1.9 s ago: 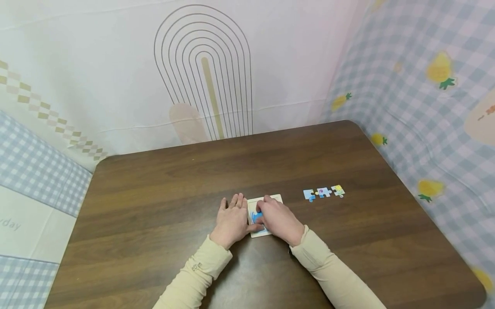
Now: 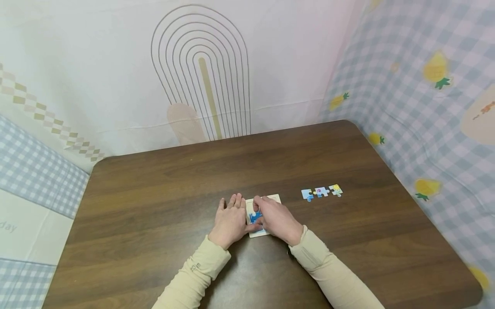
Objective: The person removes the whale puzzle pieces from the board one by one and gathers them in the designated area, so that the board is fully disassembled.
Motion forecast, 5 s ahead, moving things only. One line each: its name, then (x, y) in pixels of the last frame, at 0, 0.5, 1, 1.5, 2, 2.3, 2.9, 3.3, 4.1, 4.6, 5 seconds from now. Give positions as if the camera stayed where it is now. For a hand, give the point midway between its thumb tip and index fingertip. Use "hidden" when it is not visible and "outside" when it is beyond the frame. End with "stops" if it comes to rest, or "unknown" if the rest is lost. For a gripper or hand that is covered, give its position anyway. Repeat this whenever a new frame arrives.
blue whale puzzle piece with a pale straight edge: (256, 216) (260, 214) (295, 207) (312, 210) stops
right hand: (260, 216) (261, 216) (298, 208) (316, 208) (315, 209) (315, 208) (315, 209) (315, 209) (279, 207) (266, 215) (267, 215)

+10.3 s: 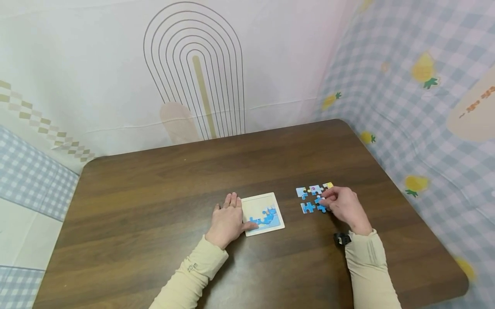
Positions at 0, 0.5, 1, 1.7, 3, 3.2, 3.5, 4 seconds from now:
right hand: (324, 199) (324, 201) (324, 201) (324, 201) (318, 195) (314, 193) (302, 195) (277, 205)

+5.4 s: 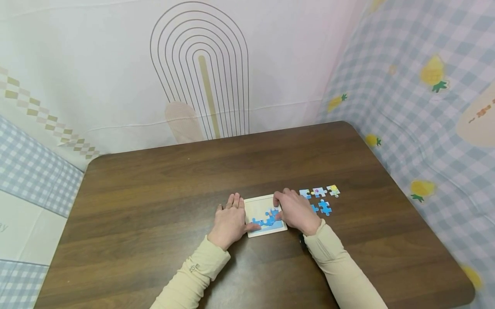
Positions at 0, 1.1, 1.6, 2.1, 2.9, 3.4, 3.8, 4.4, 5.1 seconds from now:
pale blue whale tail puzzle piece: (275, 213) (275, 213) (275, 216) (274, 214) (280, 206) (322, 199) (340, 204) stops
right hand: (277, 212) (278, 216) (282, 216) (275, 216) (282, 208) (322, 198) (344, 201) (345, 205) (344, 205)

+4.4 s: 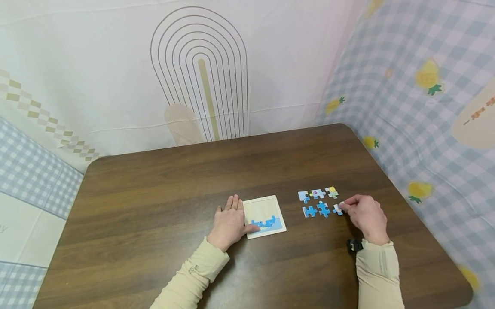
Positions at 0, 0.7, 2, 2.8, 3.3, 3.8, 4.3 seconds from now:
right hand: (343, 207) (342, 207) (327, 195) (265, 214) (260, 220) (263, 222) (262, 224)

